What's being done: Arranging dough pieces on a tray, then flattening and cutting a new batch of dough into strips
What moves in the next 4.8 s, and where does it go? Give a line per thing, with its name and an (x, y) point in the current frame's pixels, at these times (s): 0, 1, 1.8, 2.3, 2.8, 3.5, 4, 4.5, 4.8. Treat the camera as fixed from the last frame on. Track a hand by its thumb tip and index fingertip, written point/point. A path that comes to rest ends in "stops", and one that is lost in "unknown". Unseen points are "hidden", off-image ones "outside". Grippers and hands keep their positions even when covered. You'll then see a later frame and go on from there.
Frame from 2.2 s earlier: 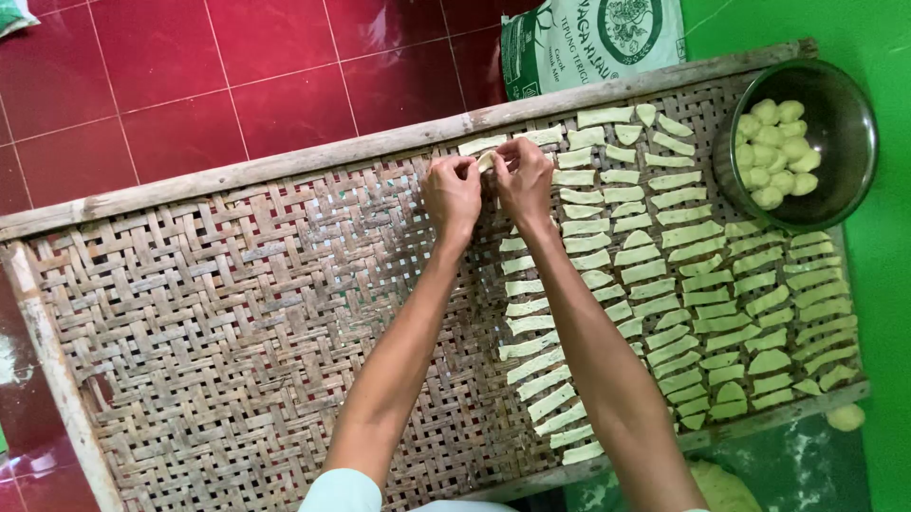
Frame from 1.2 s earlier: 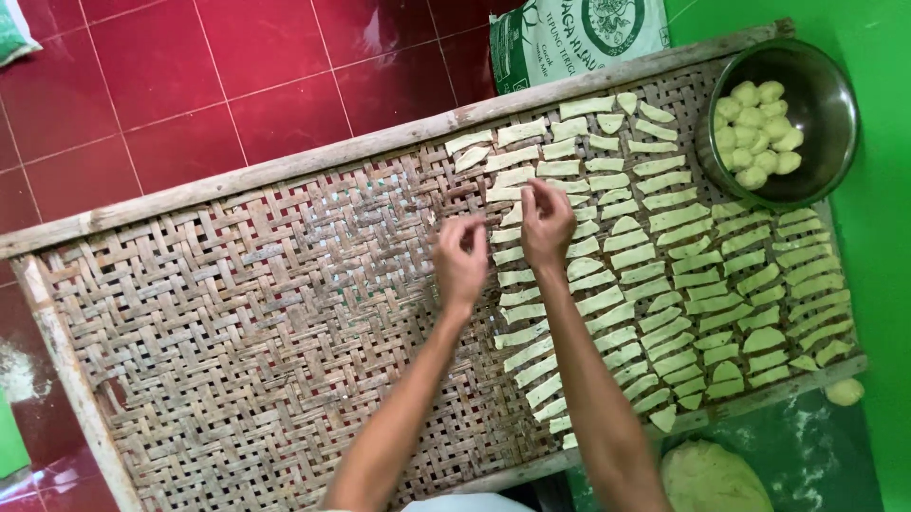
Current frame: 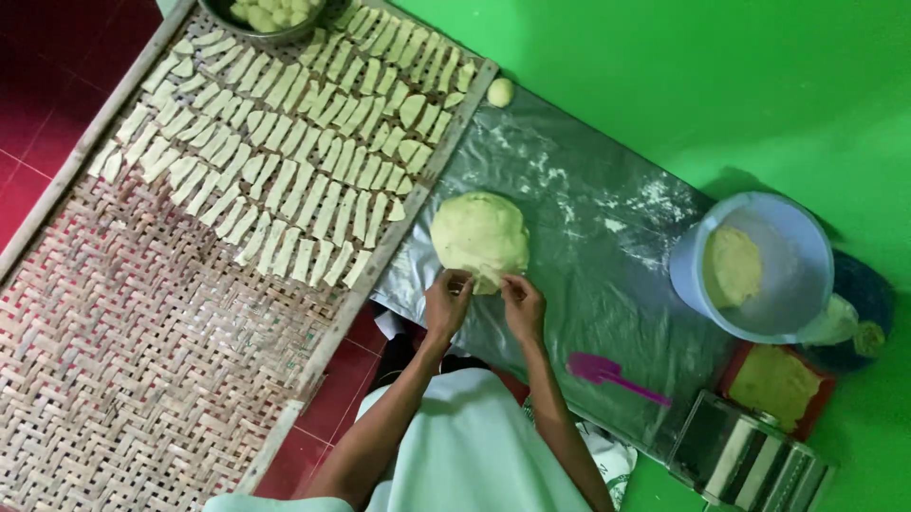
small lump of dough: (500, 92) (500, 92) (532, 119) (545, 218) (575, 336) (570, 418) (613, 432) (621, 421) (621, 417)
left hand: (473, 282)/(470, 276) (522, 225)/(506, 163) (516, 234)/(508, 166) (511, 265)/(501, 192) (509, 240)/(491, 194) (604, 437)/(589, 439) (644, 455)/(622, 457) (656, 429)/(625, 438) (655, 417)/(619, 420)
right hand: (505, 281)/(503, 277) (511, 99)/(525, 84) (532, 101)/(538, 109) (560, 192)/(546, 190) (596, 321)/(571, 321) (607, 445)/(596, 421) (646, 490)/(629, 454) (661, 466)/(650, 437) (643, 446)/(649, 440)

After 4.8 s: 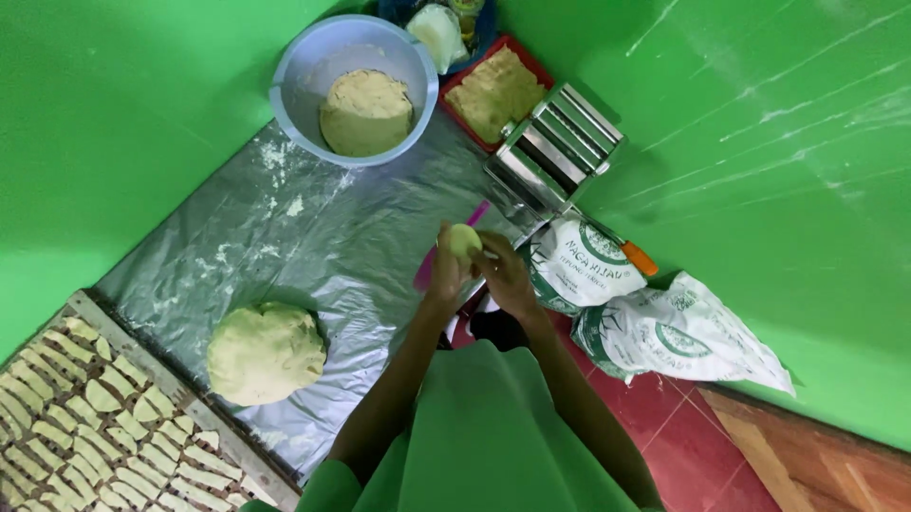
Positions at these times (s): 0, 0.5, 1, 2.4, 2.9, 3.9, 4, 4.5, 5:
small lump of dough: (461, 242) (490, 232) (492, 220) (489, 251) (492, 241) (491, 227) (494, 229) (512, 229) (506, 230)
left hand: (454, 219)/(469, 237) (489, 229)/(489, 244) (496, 234)/(496, 232) (486, 232)/(483, 256) (497, 252)/(482, 253) (461, 211)/(479, 234) (460, 210)/(483, 241) (500, 251)/(486, 238) (501, 246)/(490, 219)
right hand: (472, 250)/(471, 235) (508, 214)/(502, 210) (488, 212)/(487, 225) (491, 219)/(501, 246) (509, 219)/(504, 223) (520, 187)/(512, 204) (523, 188)/(509, 215) (522, 203)/(520, 209) (505, 214)/(514, 211)

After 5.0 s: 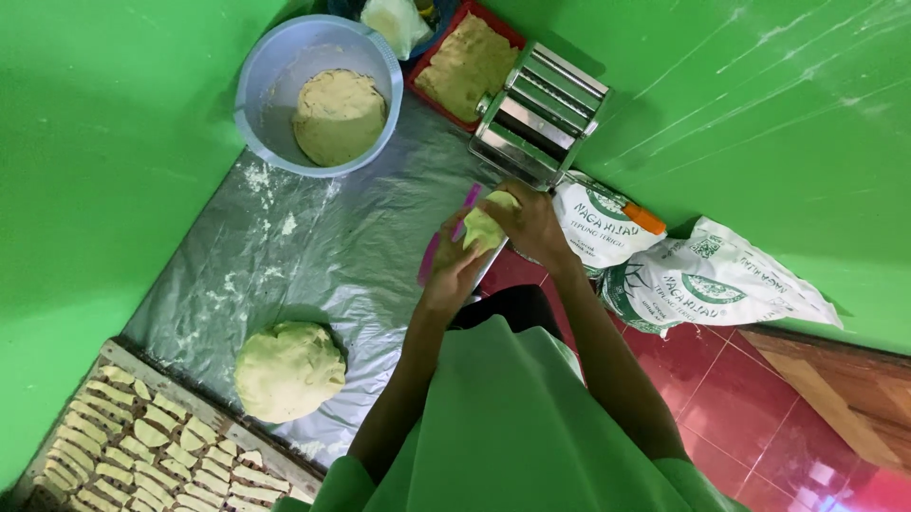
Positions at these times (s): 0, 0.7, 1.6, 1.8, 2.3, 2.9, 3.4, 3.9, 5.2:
small lump of dough: (487, 222) (484, 217) (481, 215) (480, 215) (465, 210) (474, 213) (490, 222) stops
left hand: (484, 239)/(470, 212) (464, 208)/(471, 222) (481, 216)/(456, 207) (483, 218)/(466, 200) (484, 218)/(450, 199) (496, 226)/(465, 205) (473, 214)/(479, 214) (503, 223)/(485, 214) (504, 224)/(491, 227)
right hand: (483, 205)/(491, 200) (494, 194)/(501, 199) (493, 201)/(498, 223) (488, 208)/(498, 219) (500, 217)/(499, 202) (513, 197)/(496, 167) (529, 186)/(511, 201) (513, 199)/(509, 200) (499, 202)/(500, 210)

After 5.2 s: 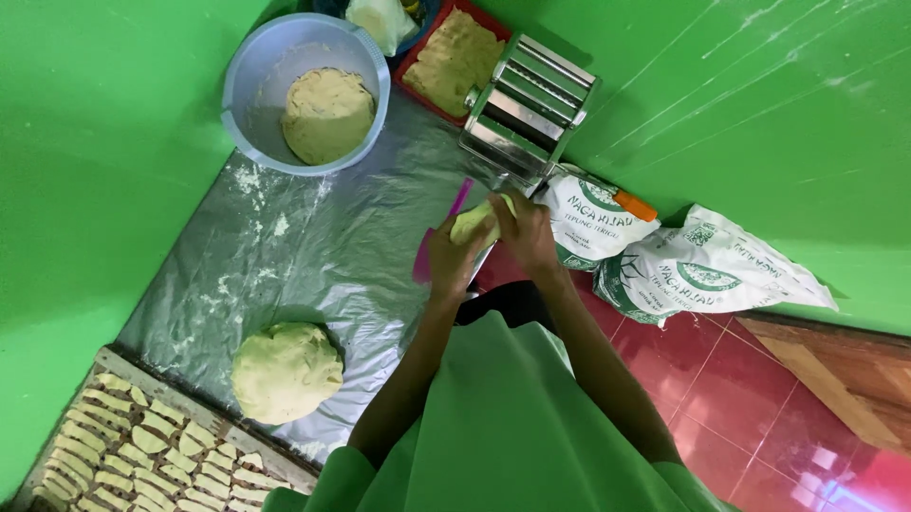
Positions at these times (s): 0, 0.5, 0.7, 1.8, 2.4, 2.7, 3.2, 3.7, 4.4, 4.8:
small lump of dough: (478, 220) (484, 222) (481, 220) (455, 227) (385, 274) (389, 288) (391, 322) (394, 327) (388, 324) (384, 324)
left hand: (498, 220)/(485, 223) (455, 213)/(474, 219) (492, 229)/(482, 225) (446, 220)/(447, 230) (358, 264)/(368, 271) (350, 298)/(372, 296) (392, 326)/(372, 329) (386, 340)/(368, 330) (369, 337)/(360, 326) (382, 318)/(367, 321)
right hand: (492, 198)/(493, 206) (508, 189)/(506, 209) (487, 203)/(494, 205) (454, 215)/(464, 216) (379, 253)/(394, 264) (385, 251)/(400, 269) (387, 297)/(389, 295) (381, 283)/(391, 290) (369, 314)/(377, 307) (368, 309)/(375, 310)

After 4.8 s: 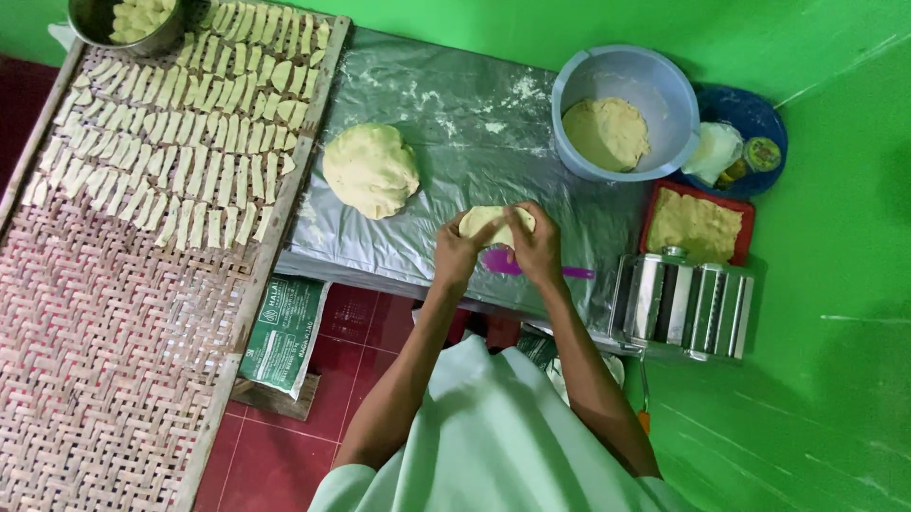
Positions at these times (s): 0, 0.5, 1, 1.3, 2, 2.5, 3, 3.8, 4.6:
small lump of dough: (494, 225) (497, 243) (504, 246) (522, 255) (586, 296) (650, 333) (687, 353) (688, 355) (714, 359)
pasta machine crank with orange handle: (643, 415) (643, 415) (643, 415) (643, 415) (643, 415) (643, 415) (651, 468) (703, 472) (600, 413)
left hand: (502, 222)/(488, 210) (488, 229)/(490, 235) (484, 225)/(497, 234) (500, 236)/(519, 232) (586, 290)/(595, 281) (655, 335)/(661, 329) (695, 351)/(703, 352) (694, 348)/(700, 351) (711, 351)/(724, 353)
right hand: (509, 209)/(505, 215) (517, 224)/(508, 233) (526, 228)/(518, 234) (558, 232)/(539, 241) (582, 308)/(607, 275) (627, 405)/(650, 410) (623, 452)/(650, 464) (681, 463)/(680, 471) (582, 407)/(577, 412)

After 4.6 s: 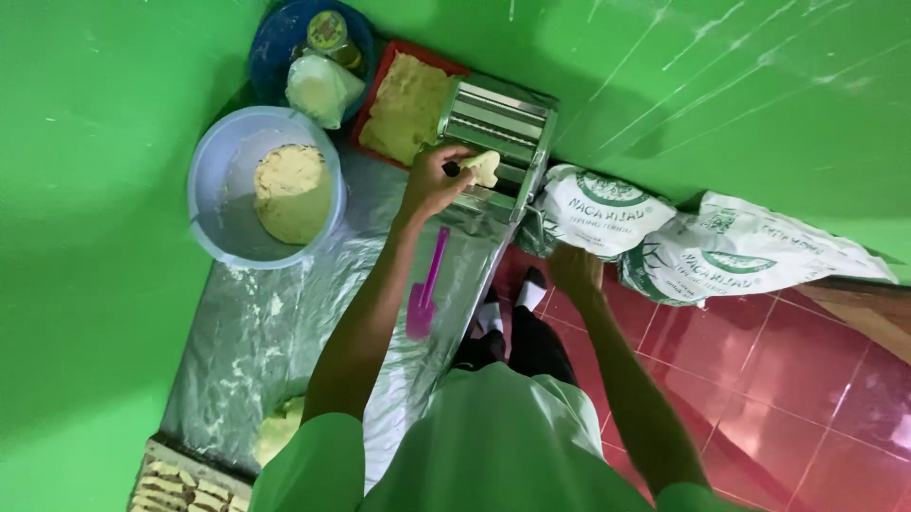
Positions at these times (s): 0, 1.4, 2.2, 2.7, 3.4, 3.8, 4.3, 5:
small lump of dough: (481, 169) (474, 178) (473, 185) (477, 186) (484, 201) (477, 204) (471, 191) (469, 187)
pasta machine crank with orange handle: (555, 247) (540, 239) (568, 219) (555, 199) (559, 281) (570, 210) (552, 208) (544, 227)
left hand: (472, 173)/(475, 157) (456, 179)/(466, 162) (472, 187)/(472, 175) (471, 187)/(479, 176) (480, 201)/(483, 191) (471, 206)/(475, 195) (444, 231)/(440, 199) (455, 218)/(432, 233)
right hand: (551, 258)/(558, 259) (535, 240)/(546, 245) (569, 224)/(571, 223) (554, 200)/(563, 209) (560, 280)/(577, 286) (571, 213)/(579, 209) (556, 213)/(563, 221) (543, 232)/(553, 237)

